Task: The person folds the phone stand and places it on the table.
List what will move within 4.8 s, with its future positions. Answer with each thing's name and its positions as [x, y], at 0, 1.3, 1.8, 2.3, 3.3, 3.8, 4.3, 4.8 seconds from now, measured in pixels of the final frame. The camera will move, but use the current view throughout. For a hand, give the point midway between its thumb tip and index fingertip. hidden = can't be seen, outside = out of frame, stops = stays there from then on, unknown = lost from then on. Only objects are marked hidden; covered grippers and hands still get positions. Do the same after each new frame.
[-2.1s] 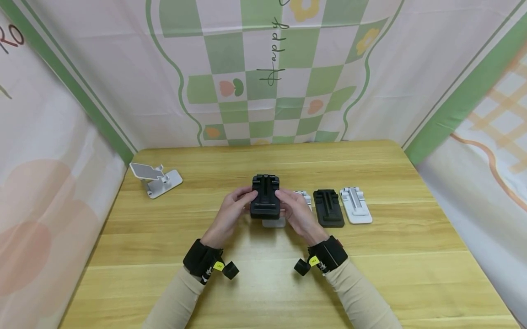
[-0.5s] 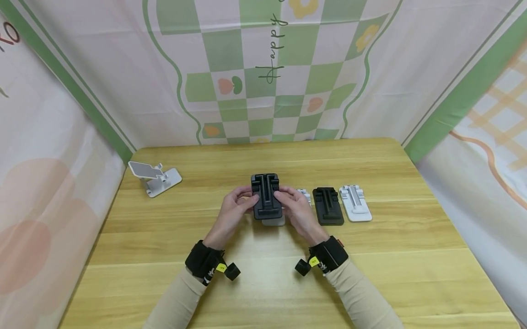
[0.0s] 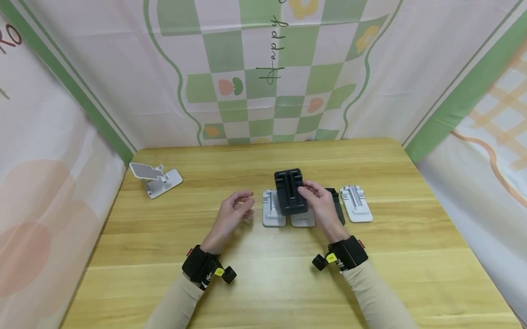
black folding phone stand: [291, 192] [379, 195] [378, 197] stops
left hand: [261, 198] [248, 204] [247, 204] [245, 206] [198, 185] [161, 170] [138, 164] [153, 168]
right hand: [309, 185] [403, 186] [402, 191] [404, 193] [405, 195] [404, 191] [404, 183] [398, 180]

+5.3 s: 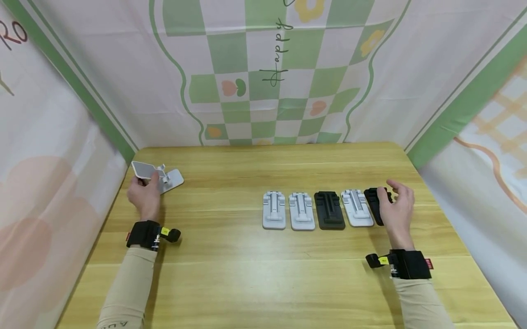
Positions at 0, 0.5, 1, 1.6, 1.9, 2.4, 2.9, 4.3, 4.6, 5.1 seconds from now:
white folding phone stand: [161, 177] [163, 179] [168, 175] [194, 171] [210, 173] [227, 179] [245, 187] [254, 203] [253, 201] [256, 198]
left hand: [157, 172] [157, 175] [165, 169] [193, 166] [209, 168] [230, 173] [248, 180] [261, 193] [262, 190] [265, 188]
right hand: [396, 185] [394, 185] [386, 183] [355, 180] [338, 180] [316, 180] [292, 185] [271, 198] [271, 196] [273, 192]

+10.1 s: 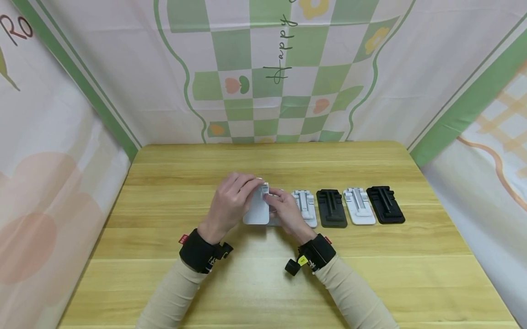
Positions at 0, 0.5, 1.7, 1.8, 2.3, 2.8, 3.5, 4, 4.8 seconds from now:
left hand: [267, 184] [270, 192] [272, 202] [272, 203] [273, 209] [273, 210] [262, 193] [255, 184] [261, 191]
right hand: [272, 194] [274, 193] [279, 191] stops

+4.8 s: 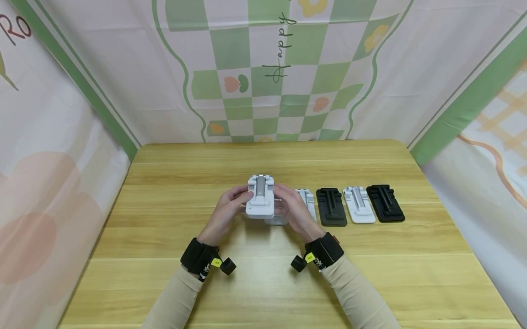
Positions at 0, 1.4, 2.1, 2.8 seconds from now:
white folding phone stand: [260, 196] [259, 199] [252, 201] [251, 205]
left hand: [260, 190] [260, 193] [252, 195] [252, 200]
right hand: [279, 187] [276, 192] [293, 180] [298, 179]

